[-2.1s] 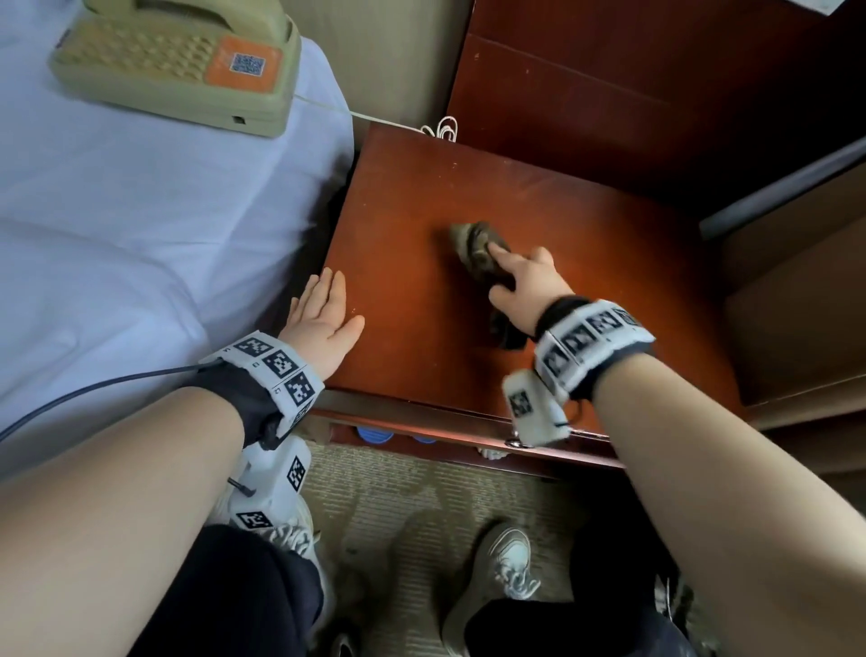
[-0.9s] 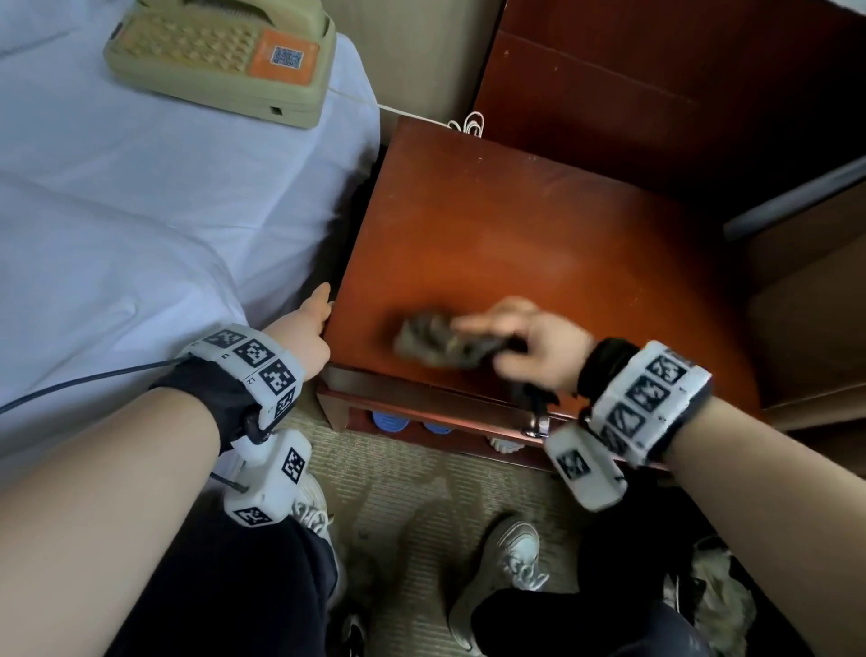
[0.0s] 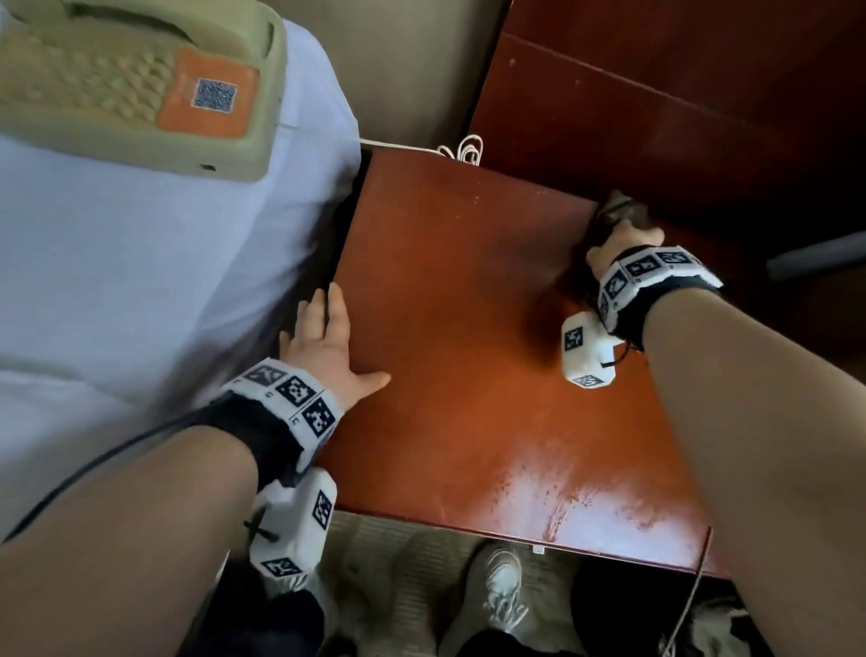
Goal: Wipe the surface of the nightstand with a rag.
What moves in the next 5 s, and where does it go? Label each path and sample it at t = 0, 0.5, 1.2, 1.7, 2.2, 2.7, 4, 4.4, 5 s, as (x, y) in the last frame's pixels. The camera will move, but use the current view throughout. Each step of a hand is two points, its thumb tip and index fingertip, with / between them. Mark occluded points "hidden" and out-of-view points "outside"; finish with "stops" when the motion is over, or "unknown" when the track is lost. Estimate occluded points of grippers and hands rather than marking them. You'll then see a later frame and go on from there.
dark gray rag: (616, 219) (467, 217) (376, 306) (362, 273) (555, 256) (649, 375) (614, 473) (830, 506) (656, 457)
left hand: (388, 374)/(331, 282) (391, 372)/(330, 283) (345, 380)/(302, 311) (301, 365)/(283, 295) (376, 354)/(378, 283) (492, 396)/(506, 332) (554, 443)/(559, 359) (554, 449)/(560, 364) (465, 447)/(477, 369)
right hand: (599, 249)/(617, 230) (487, 235)/(475, 198) (430, 316)/(376, 303) (413, 322)/(356, 275) (571, 314)/(551, 262) (692, 419)/(647, 365) (649, 541)/(610, 466) (821, 580)/(824, 496) (655, 547)/(648, 461)

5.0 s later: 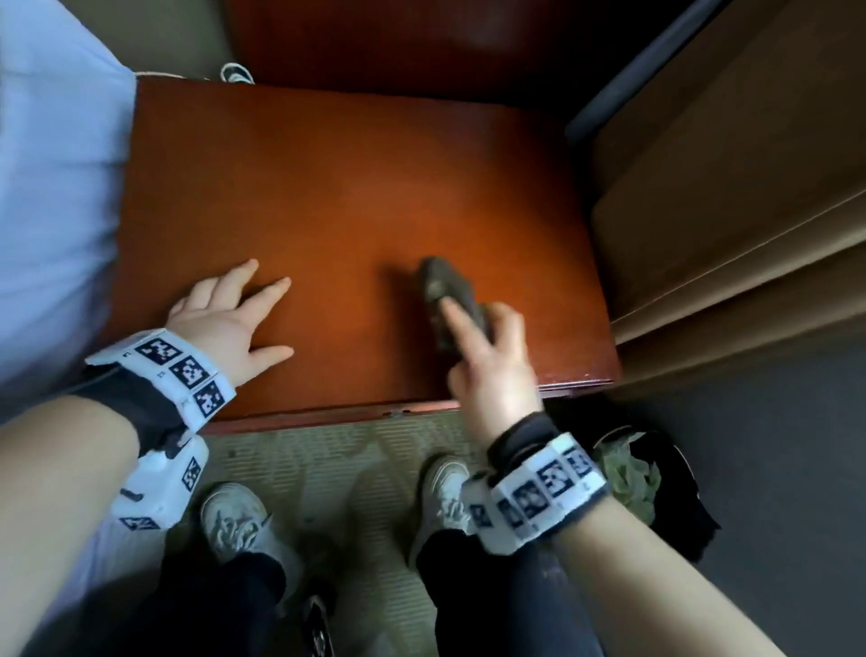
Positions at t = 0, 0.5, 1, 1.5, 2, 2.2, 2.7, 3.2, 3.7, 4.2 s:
dark gray rag: (447, 294) (377, 320) (340, 330) (547, 328) (391, 349) (374, 268) (209, 216) (200, 380) (345, 325) (345, 325)
left hand: (292, 342)/(287, 271) (209, 423)/(169, 337) (172, 427)/(129, 341) (280, 428)/(261, 338) (206, 445)/(162, 359) (156, 438)/(76, 374) (149, 447)/(127, 382) (138, 455)/(115, 393) (144, 349)/(87, 272) outside
right hand: (466, 371)/(446, 302) (393, 376)/(383, 314) (364, 400)/(348, 330) (566, 391)/(554, 329) (427, 390)/(401, 336) (376, 319)/(373, 263) (245, 264)/(218, 212) (268, 371)/(203, 352) (279, 237)/(281, 197) outside

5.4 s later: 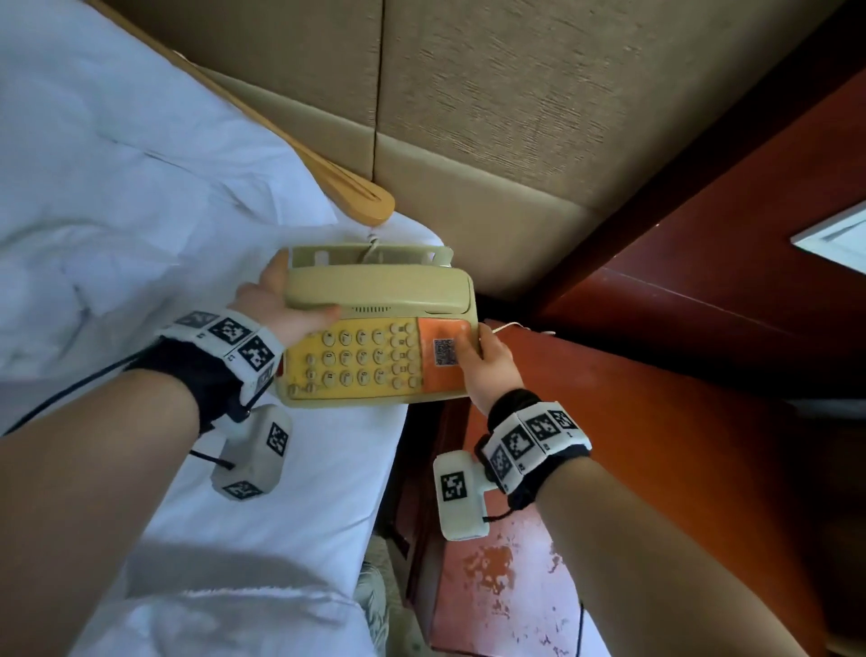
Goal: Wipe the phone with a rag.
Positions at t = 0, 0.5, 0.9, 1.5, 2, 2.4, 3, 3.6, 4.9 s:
dark gray rag: (646, 629) (646, 629) (646, 629) (614, 578) (693, 478) (602, 393) (584, 410) (567, 405) (571, 387)
beige desk telephone: (379, 332) (513, 419) (551, 454) (569, 457) (564, 455) (550, 455) stops
left hand: (341, 311)/(283, 249) (489, 426)/(439, 368) (546, 500)/(473, 452) (522, 477)/(512, 413) (510, 471)/(504, 414) (512, 467)/(504, 411) (511, 466)/(504, 410) (493, 487)/(495, 423) (465, 472)/(487, 425)
right hand: (457, 327)/(464, 326) (595, 406)/(606, 388) (619, 411)/(619, 394) (603, 625)/(618, 544) (712, 481)/(712, 443) (611, 423)/(596, 378) (610, 454)/(567, 408) (583, 469)/(546, 413) (606, 461)/(556, 404)

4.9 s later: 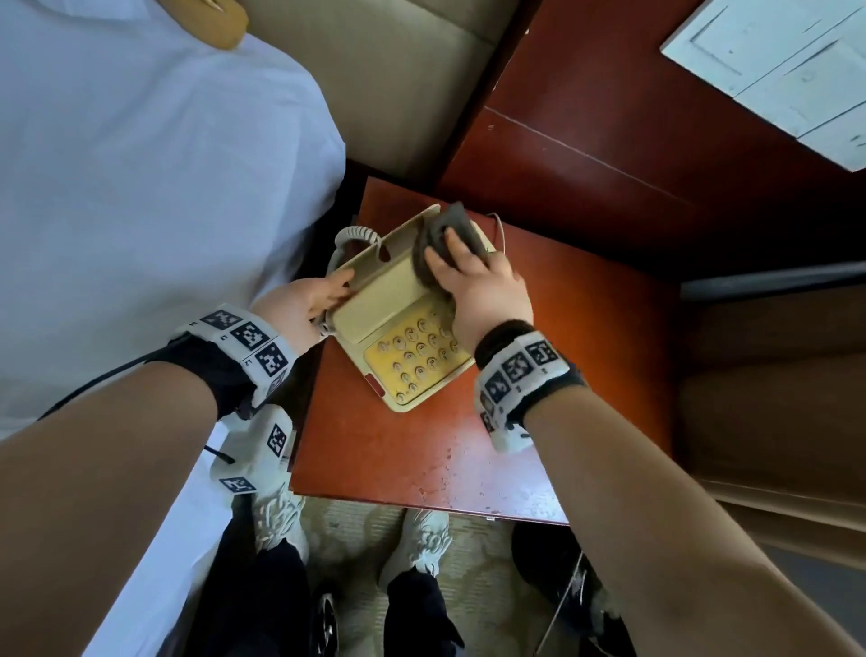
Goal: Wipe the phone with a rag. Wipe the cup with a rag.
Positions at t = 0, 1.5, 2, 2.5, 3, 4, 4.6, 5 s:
dark gray rag: (444, 241) (454, 255) (571, 319) (554, 445) stops
beige desk telephone: (410, 312) (412, 308) (429, 306) (414, 277) stops
left hand: (323, 324)/(352, 280) (338, 332)/(355, 282) (371, 327)/(378, 263) (548, 345)/(575, 278) outside outside unknown
right hand: (467, 309)/(420, 252) (474, 326)/(427, 260) (579, 375)/(562, 311) (633, 447)/(646, 393) outside unknown

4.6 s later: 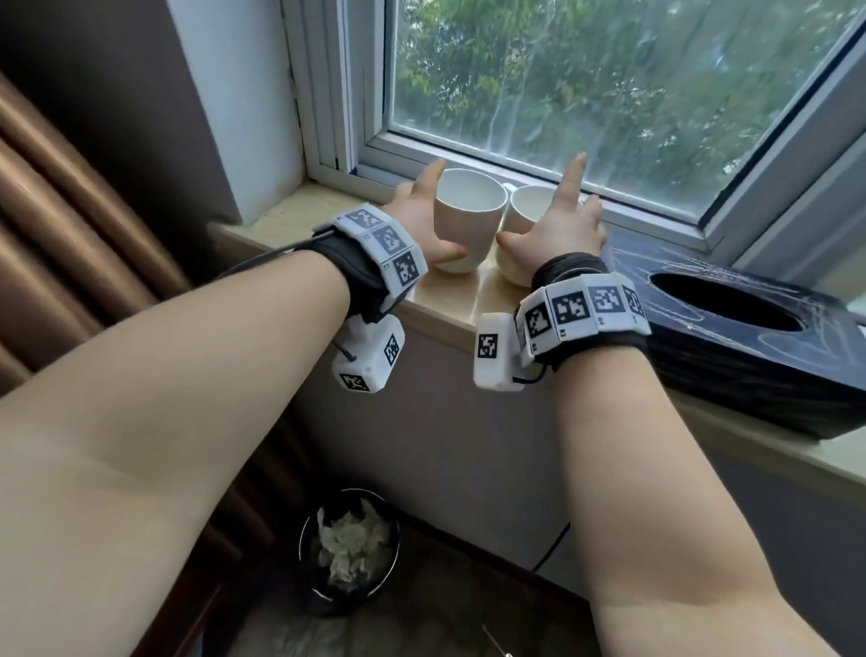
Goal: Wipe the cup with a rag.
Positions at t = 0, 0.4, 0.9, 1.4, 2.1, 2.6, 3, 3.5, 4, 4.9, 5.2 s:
white mug: (467, 219) (463, 215) (398, 210) outside outside outside outside outside outside outside outside
white mug: (528, 230) (525, 231) (500, 228) (102, 247) outside outside outside outside stops
left hand: (463, 252)/(435, 162) (475, 237)/(434, 147) (413, 231)/(372, 153) outside outside outside outside outside outside outside outside
right hand: (501, 228)/(582, 156) (495, 218)/(588, 150) (468, 216)/(538, 151) (54, 252)/(93, 112) outside outside outside outside outside outside outside

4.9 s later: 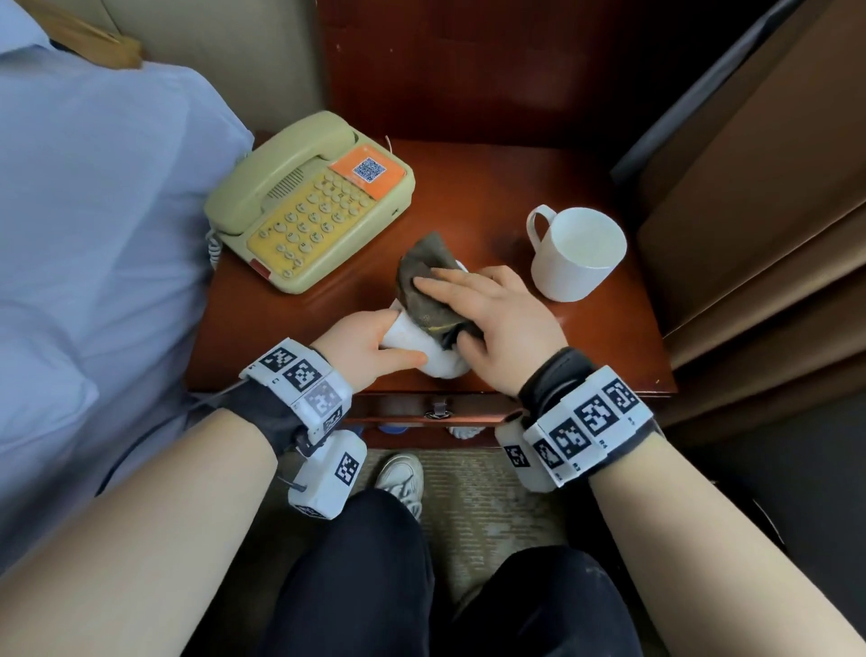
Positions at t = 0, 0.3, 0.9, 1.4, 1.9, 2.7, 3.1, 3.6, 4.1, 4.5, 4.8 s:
dark gray rag: (433, 287) (495, 324) (482, 308) (471, 304) (447, 292) (463, 284) (521, 323) (515, 317) (512, 331) (460, 286) (501, 303)
white mug: (426, 341) (433, 325) (438, 324) (435, 328) (428, 335) (441, 321) (453, 316) (451, 313) (454, 315) (443, 319) (455, 306)
left hand: (435, 356)/(423, 333) (425, 348)/(426, 322) (430, 345)/(431, 320) (432, 350)/(429, 325) (431, 353)/(428, 327) (466, 358)/(451, 310) (445, 344)/(441, 306) (449, 344)/(445, 300) (445, 347)/(443, 304) (449, 347)/(449, 307) (457, 336)/(451, 298)
right hand: (462, 333)/(417, 290) (524, 351)/(475, 318) (513, 338)/(465, 293) (510, 350)/(459, 300) (482, 338)/(434, 290) (493, 319)/(449, 272) (548, 361)/(507, 321) (536, 367)/(494, 335) (524, 348)/(495, 309) (485, 313)/(445, 263) (513, 326)/(492, 274)

